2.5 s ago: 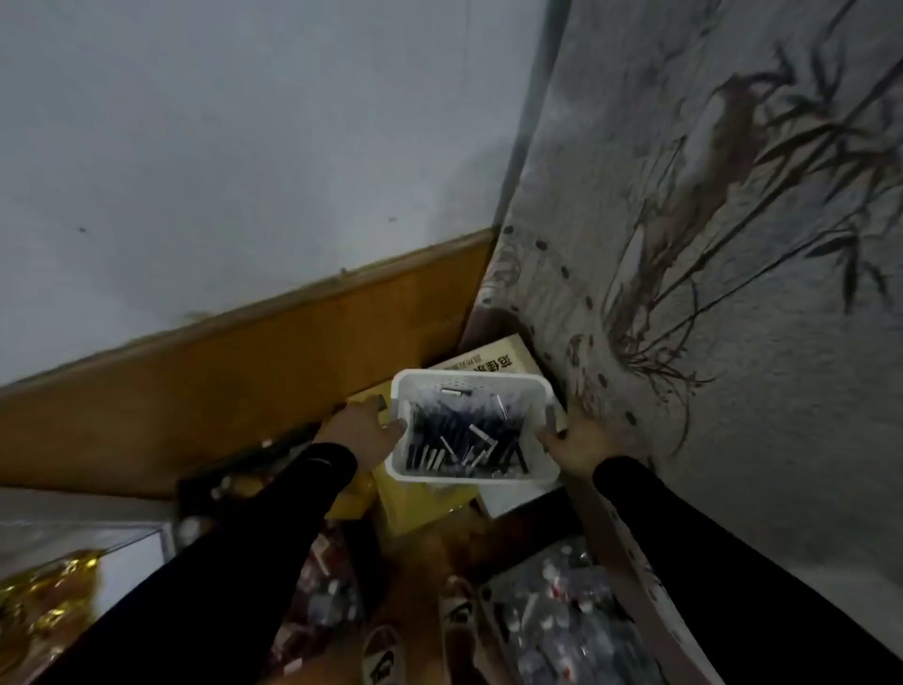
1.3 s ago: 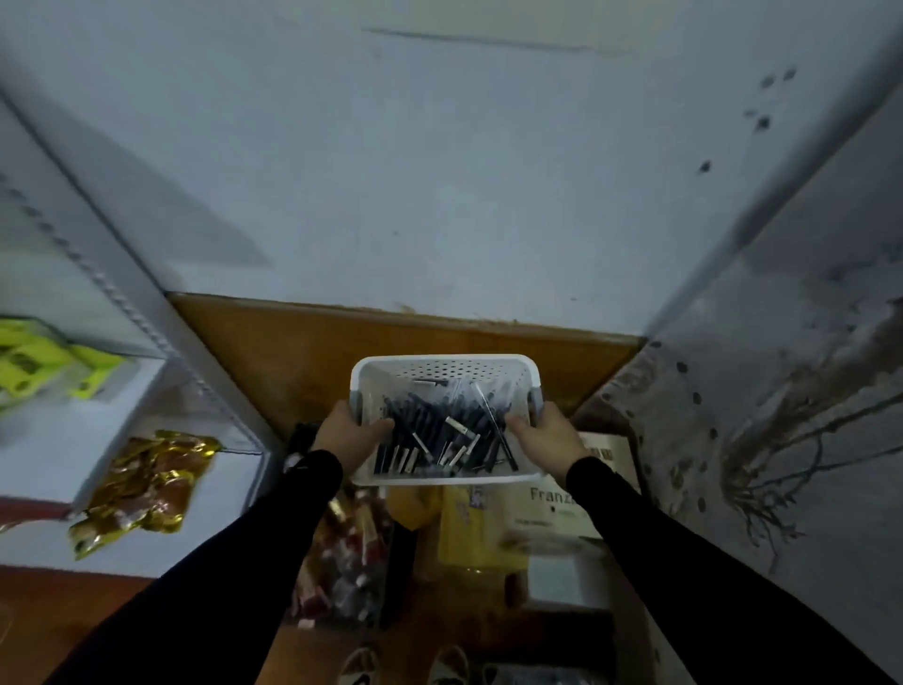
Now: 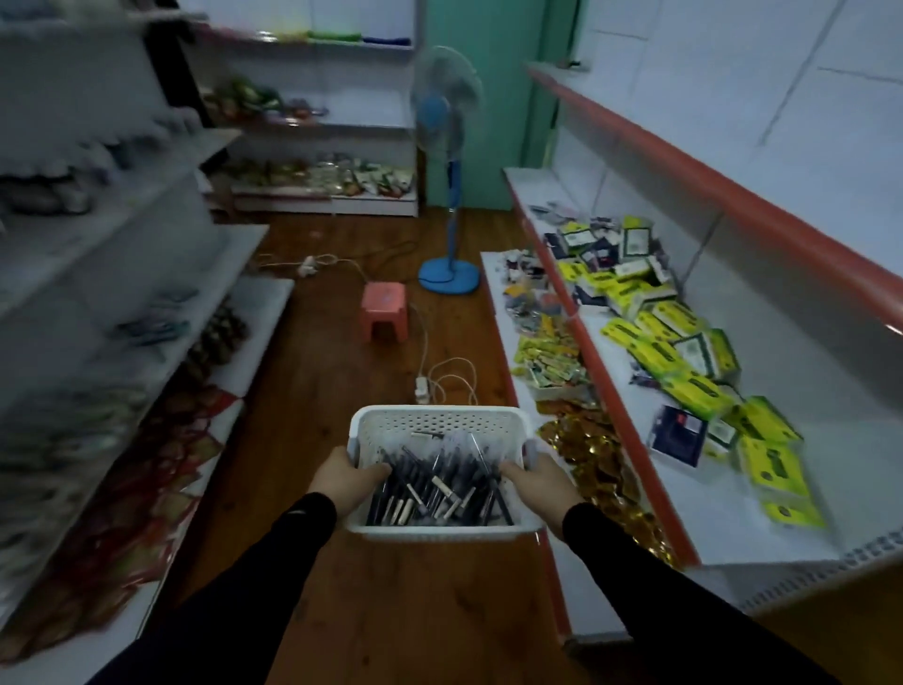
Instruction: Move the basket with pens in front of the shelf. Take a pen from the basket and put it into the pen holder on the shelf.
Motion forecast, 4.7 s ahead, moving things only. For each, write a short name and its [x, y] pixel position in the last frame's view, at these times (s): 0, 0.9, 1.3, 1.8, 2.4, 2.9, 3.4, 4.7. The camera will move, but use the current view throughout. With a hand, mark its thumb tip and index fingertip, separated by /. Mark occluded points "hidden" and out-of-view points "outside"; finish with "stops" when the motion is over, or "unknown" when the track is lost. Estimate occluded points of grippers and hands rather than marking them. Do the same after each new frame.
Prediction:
white plastic basket of pens: [443, 472] [318, 321] [305, 263] [280, 218] [285, 190] [278, 176] [261, 170] [298, 303]
left hand: [388, 467]/[372, 466] [277, 316]/[268, 324] [272, 257]/[267, 263] [250, 210]/[249, 214] [260, 174]/[256, 178] [256, 164]/[250, 172] [247, 172]/[234, 186] [292, 307]/[287, 319]
right hand: [497, 461]/[504, 466] [352, 303]/[359, 316] [335, 249]/[345, 261] [307, 212]/[309, 222] [307, 189]/[318, 203] [296, 166]/[309, 186] [266, 156]/[267, 163] [296, 292]/[299, 298]

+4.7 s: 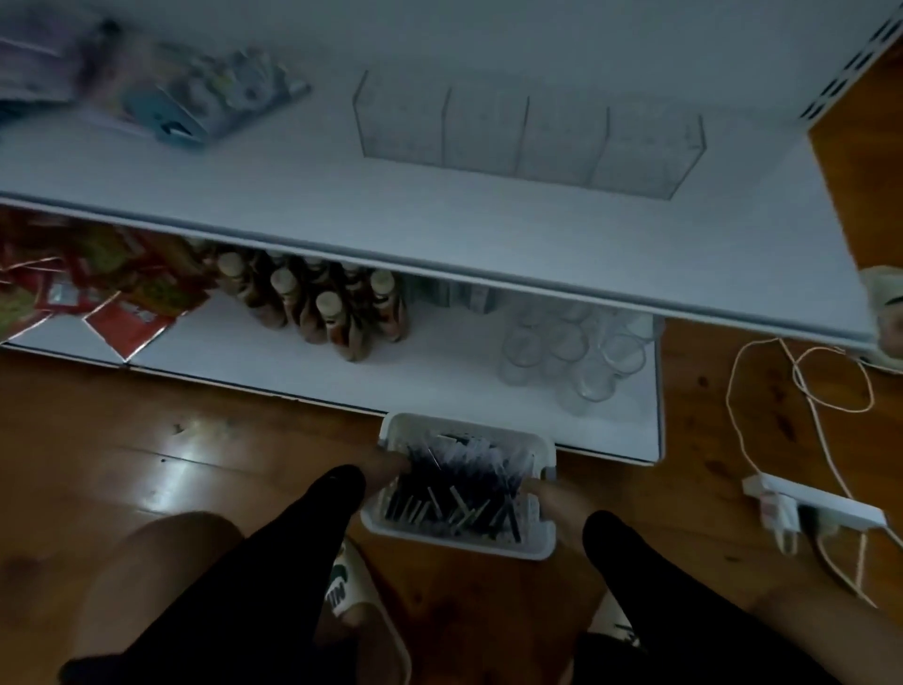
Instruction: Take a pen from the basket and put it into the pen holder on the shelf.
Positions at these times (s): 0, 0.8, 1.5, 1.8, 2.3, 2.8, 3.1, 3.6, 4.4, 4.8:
bunch of black pens: hidden hidden hidden hidden hidden hidden [457, 480] [452, 480] [402, 396] [330, 190]
black pen with clear cap: hidden hidden hidden hidden hidden hidden hidden hidden [490, 418] [476, 150]
left hand: [410, 467]/[389, 451] [428, 451]/[422, 454] [445, 488]/[417, 452] [451, 482]/[439, 460] [461, 475]/[443, 472] [482, 494]/[453, 473] [480, 488]/[460, 471] [474, 491]/[466, 468] [440, 401]/[436, 387] [380, 169]/[375, 183]
right hand: [512, 478]/[518, 485] [515, 469]/[516, 485] [486, 479]/[492, 486] [488, 482]/[506, 491] [488, 485]/[487, 494] [473, 478]/[478, 482] [470, 476]/[468, 479] [463, 475]/[461, 482] [484, 387]/[498, 382] [482, 109]/[502, 85]

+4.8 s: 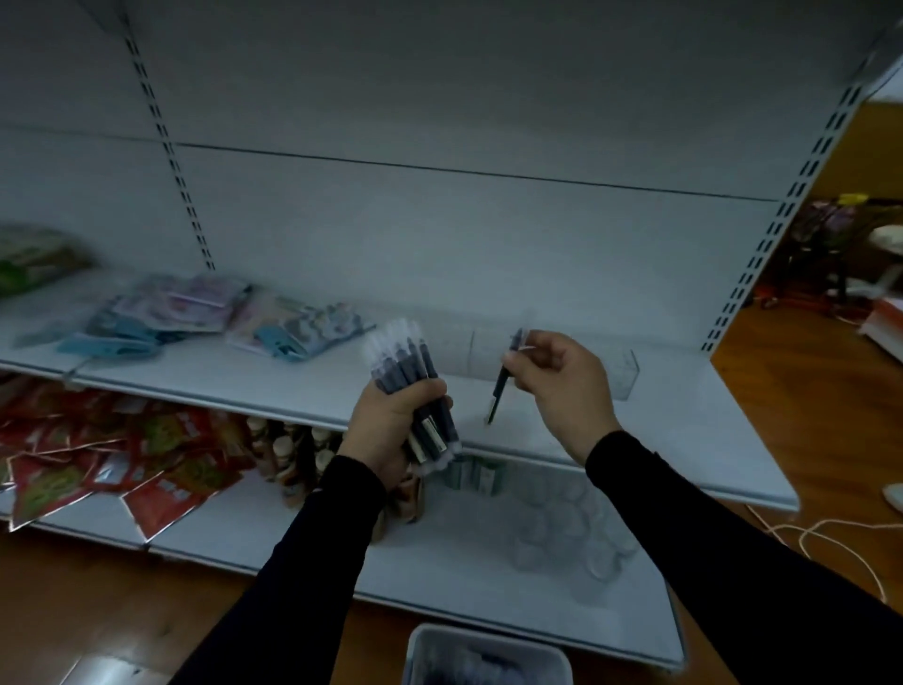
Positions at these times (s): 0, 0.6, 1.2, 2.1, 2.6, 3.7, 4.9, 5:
bunch of black pens: [413, 395] [384, 347] [377, 349] [383, 353] [409, 367] [390, 360] [421, 373] [417, 372]
black pen with clear cap: [504, 376] [444, 274] [437, 276] [431, 309] [424, 303] stops
black pen with clear cap: hidden hidden hidden hidden [432, 359] [445, 295] [439, 308] [439, 308]
left hand: [444, 384]/[442, 392] [408, 334]/[402, 333] [403, 336]/[399, 340] [411, 341]/[407, 345] [439, 356]/[439, 339] [418, 345]/[408, 345] [449, 357]/[450, 344] [445, 354]/[445, 350]
right hand: [505, 354]/[515, 343] [446, 264]/[453, 250] [439, 266]/[444, 253] [434, 302]/[435, 289] [427, 325]/[426, 340] [451, 272]/[449, 275] [447, 330]/[444, 337] [454, 316]/[449, 325]

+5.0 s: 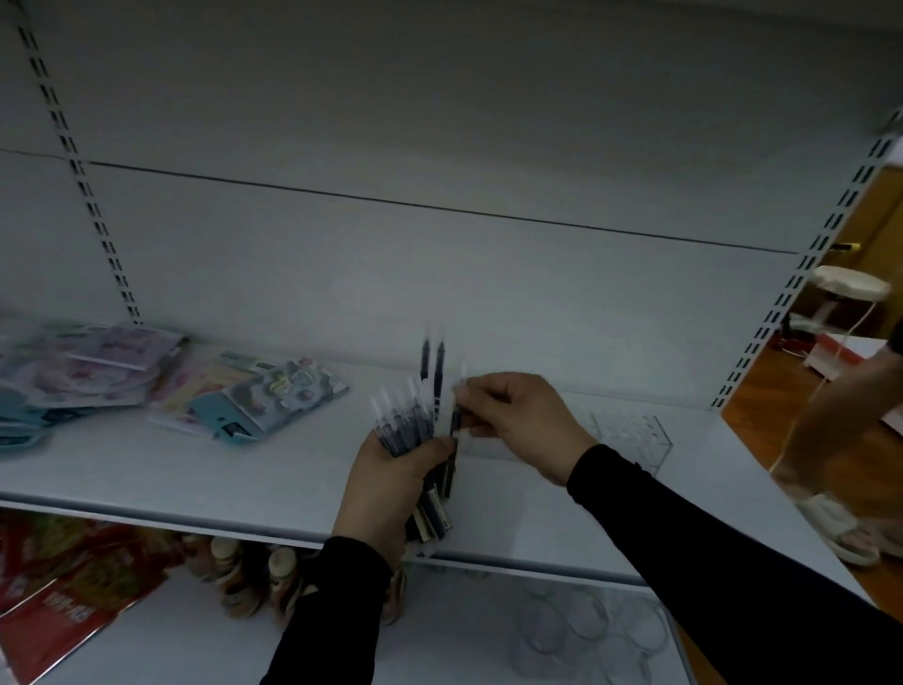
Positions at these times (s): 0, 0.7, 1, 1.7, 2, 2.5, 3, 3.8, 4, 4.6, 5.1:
bunch of black pens: [413, 463] [388, 457] [390, 458] [400, 460] [422, 472] [400, 467] [388, 462] [396, 463] [410, 473] [397, 477] [350, 463]
black pen with clear cap: [454, 428] [462, 355] [454, 370] [453, 380] stops
black pen with clear cap: hidden hidden hidden hidden [445, 458] [485, 371] [480, 345] [469, 378] [461, 384] stops
black pen with clear cap: hidden hidden hidden hidden hidden hidden hidden hidden hidden [452, 426] [436, 348]
left hand: [449, 438]/[448, 431] [420, 430]/[409, 433] [421, 436]/[415, 434] [433, 443]/[427, 440] [460, 454]/[460, 445] [430, 443]/[423, 445] [420, 438]/[409, 443] [428, 440]/[422, 444] [444, 446]/[446, 449] [427, 448]/[433, 453] [380, 434]/[375, 440]
right hand: [459, 388]/[452, 399] [468, 328]/[469, 328] [461, 340]/[458, 341] [470, 360]/[470, 366] [447, 418]/[446, 425] [508, 325]/[502, 336] [494, 309]/[488, 315] [483, 356]/[479, 361] [458, 390]/[457, 402] [474, 365]/[475, 374] [449, 310]/[452, 314]

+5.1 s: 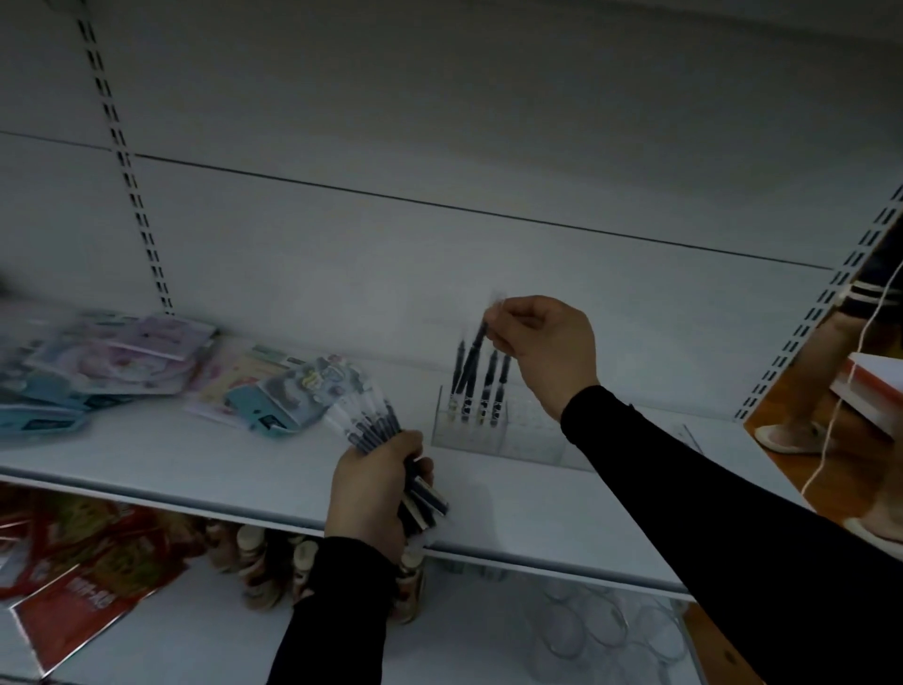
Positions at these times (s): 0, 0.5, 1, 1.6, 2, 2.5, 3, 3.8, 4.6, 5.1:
bunch of black pens: [391, 459] [399, 461] [409, 464] [452, 478] [413, 473] [410, 468] [414, 471] [453, 483] [422, 472] [424, 476]
black pen with clear cap: [476, 349] [463, 369] [465, 383] [456, 394] stops
black pen with clear cap: hidden hidden hidden [472, 459] [502, 389] [484, 360] [473, 388] stops
black pen with clear cap: hidden hidden hidden hidden hidden hidden hidden [501, 441] [499, 367] [489, 390]
left hand: [420, 432]/[416, 437] [428, 434]/[426, 436] [439, 438]/[436, 441] [490, 458]/[496, 445] [443, 445]/[444, 450] [439, 440]/[437, 448] [444, 445]/[440, 450] [486, 456]/[490, 461] [448, 439]/[450, 448] [452, 446]/[451, 451]
right hand: [491, 313]/[493, 316] [474, 335]/[473, 344] [475, 352]/[475, 369] [473, 425]/[468, 431] [525, 340]/[528, 352] [501, 322]/[500, 333] [484, 354]/[485, 366] [515, 393]/[509, 413] [511, 334]/[513, 334] [496, 361]/[496, 364]

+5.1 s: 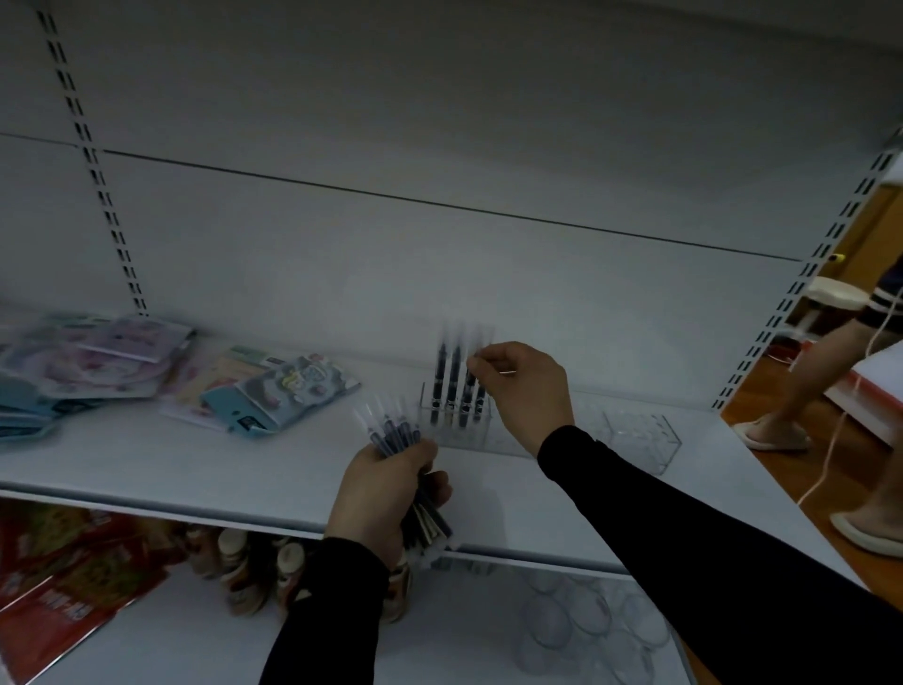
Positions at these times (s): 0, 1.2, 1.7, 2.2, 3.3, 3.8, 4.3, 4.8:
black pen with clear cap: hidden [517, 380] [497, 356] [485, 386] [479, 397] [479, 397] hidden hidden
black pen with clear cap: hidden hidden hidden hidden [476, 394] [452, 357] [439, 383] [435, 401]
left hand: [433, 442]/[432, 447] [433, 441]/[440, 445] [425, 438]/[425, 446] [426, 433]/[433, 435] [411, 434]/[422, 441] [407, 440]/[410, 446] [410, 443]/[417, 442] [426, 443]/[433, 447]
right hand: [476, 357]/[476, 359] [540, 325]/[537, 329] [514, 321]/[508, 323] [498, 355]/[492, 353] [504, 335]/[498, 343] [473, 315]/[466, 315] [448, 339]/[443, 344] [456, 360]/[450, 368]

